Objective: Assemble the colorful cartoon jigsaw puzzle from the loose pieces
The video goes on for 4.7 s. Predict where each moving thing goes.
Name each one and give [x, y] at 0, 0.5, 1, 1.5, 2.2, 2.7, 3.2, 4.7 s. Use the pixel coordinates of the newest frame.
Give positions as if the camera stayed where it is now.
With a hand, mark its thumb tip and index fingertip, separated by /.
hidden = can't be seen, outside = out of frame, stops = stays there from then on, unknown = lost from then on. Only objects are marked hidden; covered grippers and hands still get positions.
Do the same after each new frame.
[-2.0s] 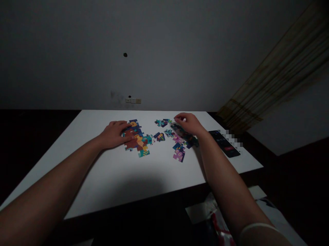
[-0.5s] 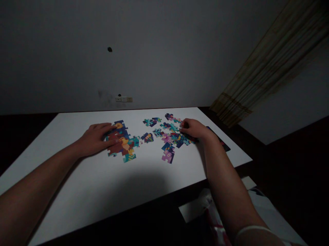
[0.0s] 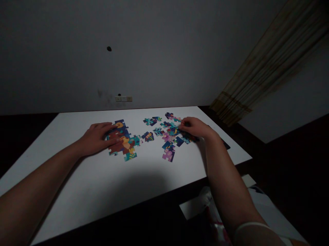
light blue corner puzzle piece: [185, 139] [185, 139] [185, 139] [185, 139] [185, 139] [186, 140] [175, 128] [122, 158]
navy puzzle piece with red-orange figure: hidden [188, 134] [193, 138] [192, 140] stops
right hand: [179, 130]/[182, 130] [191, 144]/[182, 137] [200, 143]/[192, 137] [206, 170]/[193, 153] [185, 146]/[178, 137] [186, 147]/[183, 141] [173, 131]/[175, 130] [126, 149]/[116, 149]

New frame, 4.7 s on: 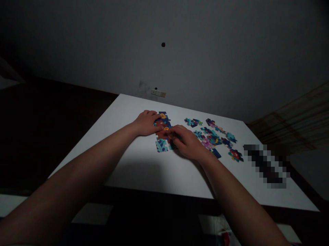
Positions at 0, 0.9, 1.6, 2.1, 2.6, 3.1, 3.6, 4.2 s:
light blue corner puzzle piece: [162, 146] [164, 146] [162, 146] [162, 147] [164, 148] [164, 156] [165, 161] [168, 162]
left hand: [164, 127]/[162, 117] [163, 127]/[162, 117] [163, 126]/[163, 118] [164, 127]/[162, 117] [164, 126]/[162, 117] [164, 126]/[162, 117] [163, 125]/[162, 117] [151, 114]/[156, 111]
right hand: [171, 139]/[162, 136] [161, 153]/[162, 143] [165, 150]/[156, 141] [162, 155]/[157, 141] [162, 159]/[160, 145] [164, 167]/[163, 152] [167, 171]/[164, 159] [169, 172]/[161, 160]

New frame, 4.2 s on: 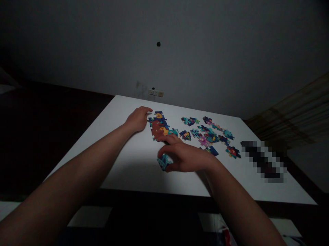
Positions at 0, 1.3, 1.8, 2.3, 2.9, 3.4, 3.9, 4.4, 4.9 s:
light blue corner puzzle piece: [164, 162] [159, 166] [154, 169] [146, 164] [138, 168] [144, 166] [144, 166] [144, 166] hidden
teal patterned puzzle piece: [195, 133] [195, 133] [195, 133] [195, 133] [195, 133] [196, 131] [196, 131] [171, 146] [157, 142]
left hand: [147, 114]/[152, 111] [150, 116]/[151, 115] [150, 116]/[149, 115] [149, 116]/[149, 115] [149, 116]/[150, 115] [150, 118]/[151, 116] [149, 116]/[151, 114] [146, 121]/[151, 116] [152, 159]/[156, 144]
right hand: [166, 172]/[158, 160] [160, 173]/[151, 165] [155, 170]/[148, 170] [145, 168]/[141, 163] [138, 177]/[143, 175] [199, 131]/[198, 129] [200, 133]/[199, 127] [174, 143]/[177, 137] [161, 139]/[159, 133]

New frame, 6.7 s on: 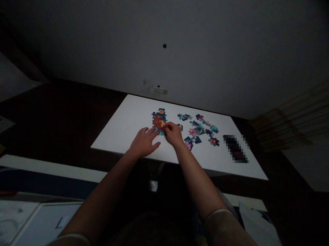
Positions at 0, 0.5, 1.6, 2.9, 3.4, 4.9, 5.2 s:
light blue corner puzzle piece: hidden [147, 143] [146, 134] hidden hidden [147, 142] [147, 142]
teal patterned puzzle piece: [157, 132] [155, 142] stops
pink and purple puzzle piece: [189, 146] [189, 146] [189, 146] [189, 146] [189, 146] [206, 152] [205, 152]
left hand: [159, 143]/[159, 133] [148, 146]/[147, 140] [146, 137]/[145, 131] [153, 141]/[152, 129] [154, 141]/[153, 130] [150, 159]/[154, 150] [150, 159]/[154, 150]
right hand: [165, 128]/[162, 128] [164, 129]/[162, 128] [164, 129]/[162, 128] [164, 129]/[161, 128] [153, 133]/[152, 124] [204, 151]/[200, 146] [191, 145]/[193, 139]

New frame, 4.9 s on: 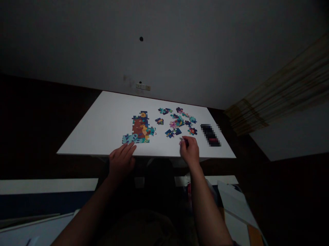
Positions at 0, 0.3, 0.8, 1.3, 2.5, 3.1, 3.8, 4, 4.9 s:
red and teal puzzle piece: hidden hidden hidden [182, 125] [180, 126] [157, 124] [129, 132] [130, 133] [125, 133]
right hand: [183, 142]/[179, 137] [172, 138]/[173, 132] [166, 139]/[169, 134] [182, 129]/[179, 121] [176, 126]/[177, 125] [157, 123]/[158, 120] [131, 131]/[125, 131] [132, 131]/[127, 130] [124, 143]/[122, 132]

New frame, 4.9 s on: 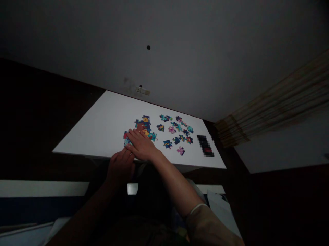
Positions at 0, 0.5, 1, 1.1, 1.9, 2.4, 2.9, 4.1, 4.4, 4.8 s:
left hand: [131, 160]/[135, 154] [130, 160]/[135, 152] [130, 162]/[138, 152] [130, 162]/[137, 152] [126, 149]/[132, 136] [128, 148]/[133, 136] [128, 147]/[133, 135] [134, 151]/[133, 138] [140, 147]/[139, 135] [135, 142]/[135, 131]
right hand: [125, 145]/[124, 134] [125, 144]/[124, 135] [132, 144]/[128, 141] [132, 143]/[128, 141] [135, 143]/[129, 138] [140, 141]/[135, 132] [139, 141]/[134, 133] [138, 140]/[133, 134] [137, 137]/[133, 134] [134, 139]/[131, 134]

